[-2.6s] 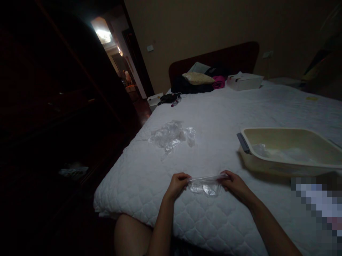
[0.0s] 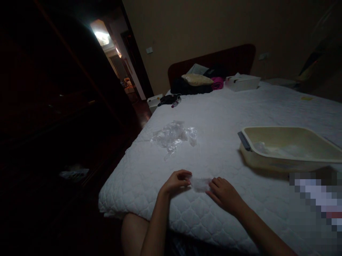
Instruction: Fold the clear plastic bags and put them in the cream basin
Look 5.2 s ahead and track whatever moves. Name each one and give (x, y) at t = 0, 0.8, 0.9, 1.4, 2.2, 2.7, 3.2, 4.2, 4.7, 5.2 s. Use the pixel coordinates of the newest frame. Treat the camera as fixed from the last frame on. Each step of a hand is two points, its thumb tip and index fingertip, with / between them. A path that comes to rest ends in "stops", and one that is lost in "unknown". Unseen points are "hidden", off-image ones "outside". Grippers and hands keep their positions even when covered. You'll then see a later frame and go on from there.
clear plastic bag: (201, 185) (213, 184) (214, 186) (210, 183) (210, 192) (210, 195) (210, 195) (210, 182) (210, 185) (208, 185)
left hand: (192, 181)/(192, 175) (197, 202)/(202, 190) (197, 201)/(201, 190) (196, 201)/(201, 191) (196, 206)/(203, 201) (205, 199)/(209, 196) (205, 197)/(210, 192) (204, 182)/(205, 182) (203, 182)/(201, 174) (201, 182)/(200, 174)
right hand: (209, 192)/(211, 190) (197, 196)/(196, 180) (196, 200)/(195, 182) (222, 188)/(222, 174) (220, 195)/(211, 191) (225, 202)/(213, 191) (220, 202)/(214, 191) (217, 186)/(217, 183) (218, 188)/(218, 183) (218, 200)/(209, 194)

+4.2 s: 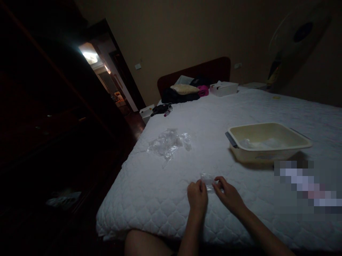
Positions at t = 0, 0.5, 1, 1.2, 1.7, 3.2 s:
clear plastic bag: (208, 182) (208, 185) (206, 185) (205, 188) (210, 189) (199, 181)
left hand: (202, 183)/(203, 183) (201, 183)/(199, 176) (200, 184)/(198, 176) (199, 188)/(199, 179) (205, 192)/(208, 189) (198, 183)/(199, 182)
right hand: (214, 184)/(214, 182) (215, 187)/(214, 181) (216, 198)/(208, 193) (216, 195)/(209, 192) (222, 192)/(216, 186) (205, 179)/(205, 176)

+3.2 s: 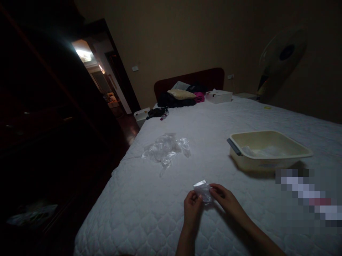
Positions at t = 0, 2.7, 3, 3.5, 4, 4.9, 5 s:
clear plastic bag: (203, 192) (269, 152) stops
clear plastic bag: (184, 146) (184, 146) (184, 146) (188, 149) (200, 196) (199, 208) (199, 204)
left hand: (203, 195)/(202, 193) (199, 191)/(202, 196) (183, 200)/(187, 194) (184, 203)/(188, 199) (198, 206)/(199, 202) (180, 193)/(187, 194) (178, 192)/(184, 191)
right hand: (210, 190)/(208, 187) (257, 137)/(256, 139) (212, 140)/(209, 138) (191, 165)/(187, 163) (199, 186)/(205, 196) (215, 180)/(213, 173) (219, 177)/(219, 170)

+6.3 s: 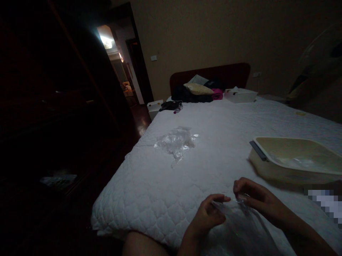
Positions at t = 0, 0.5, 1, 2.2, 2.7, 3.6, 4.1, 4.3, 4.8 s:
clear plastic bag: (235, 224) (228, 207) (229, 210) (222, 198) (228, 193) (227, 194) (227, 194) (229, 195) (231, 195)
left hand: (225, 219)/(224, 198) (203, 186)/(203, 191) (211, 194)/(207, 191) (193, 194)/(198, 189) (198, 199)/(203, 197) (203, 194)/(204, 185) (212, 206)/(216, 201) (213, 208)/(217, 204) (212, 213)/(219, 204)
right hand: (239, 196)/(238, 196) (237, 172)/(225, 181) (226, 172)/(227, 182) (220, 166)/(218, 162) (210, 211)/(203, 211) (215, 195)/(215, 193) (224, 206)/(217, 204) (230, 217)/(220, 214) (235, 230)/(222, 221)

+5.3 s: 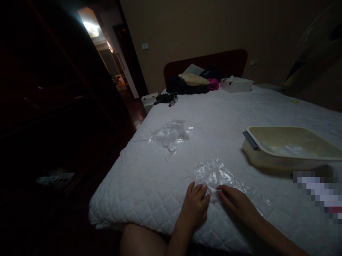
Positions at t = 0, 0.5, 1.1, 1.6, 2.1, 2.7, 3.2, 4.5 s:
left hand: (206, 204)/(212, 196) (211, 207)/(216, 196) (216, 208)/(219, 202) (220, 211)/(222, 207) (219, 210)/(222, 206) (220, 212)/(223, 207) (225, 217)/(228, 210) (233, 224)/(231, 207)
right hand: (220, 193)/(217, 191) (216, 190)/(214, 186) (242, 217)/(229, 212) (231, 206)/(229, 198) (227, 199)/(222, 196) (247, 214)/(237, 206) (244, 218)/(235, 213) (255, 211)/(243, 203)

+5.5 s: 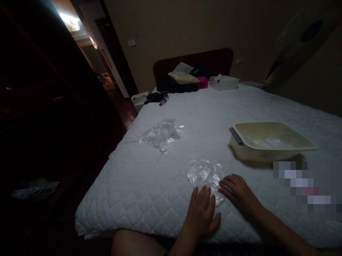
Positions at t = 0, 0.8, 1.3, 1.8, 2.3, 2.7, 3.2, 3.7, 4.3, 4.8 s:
clear plastic bag: (206, 178) (203, 178) (206, 182) (206, 181) (208, 177) (208, 176) (209, 178) (208, 179) (210, 181) (207, 185)
left hand: (220, 216)/(216, 199) (186, 166)/(187, 172) (189, 171)/(187, 169) (185, 168)/(184, 168) (192, 162)/(188, 175) (194, 165)/(190, 170) (197, 171)/(192, 172) (194, 172)/(189, 173) (190, 177)/(193, 175) (191, 182)/(196, 179)
right hand: (220, 189)/(219, 185) (214, 167)/(212, 167) (215, 167)/(213, 166) (218, 168)/(215, 167) (220, 166)/(225, 168) (221, 168)/(226, 174) (220, 173)/(223, 176) (220, 175)/(222, 177) (224, 179)/(220, 167) (218, 200)/(214, 184)

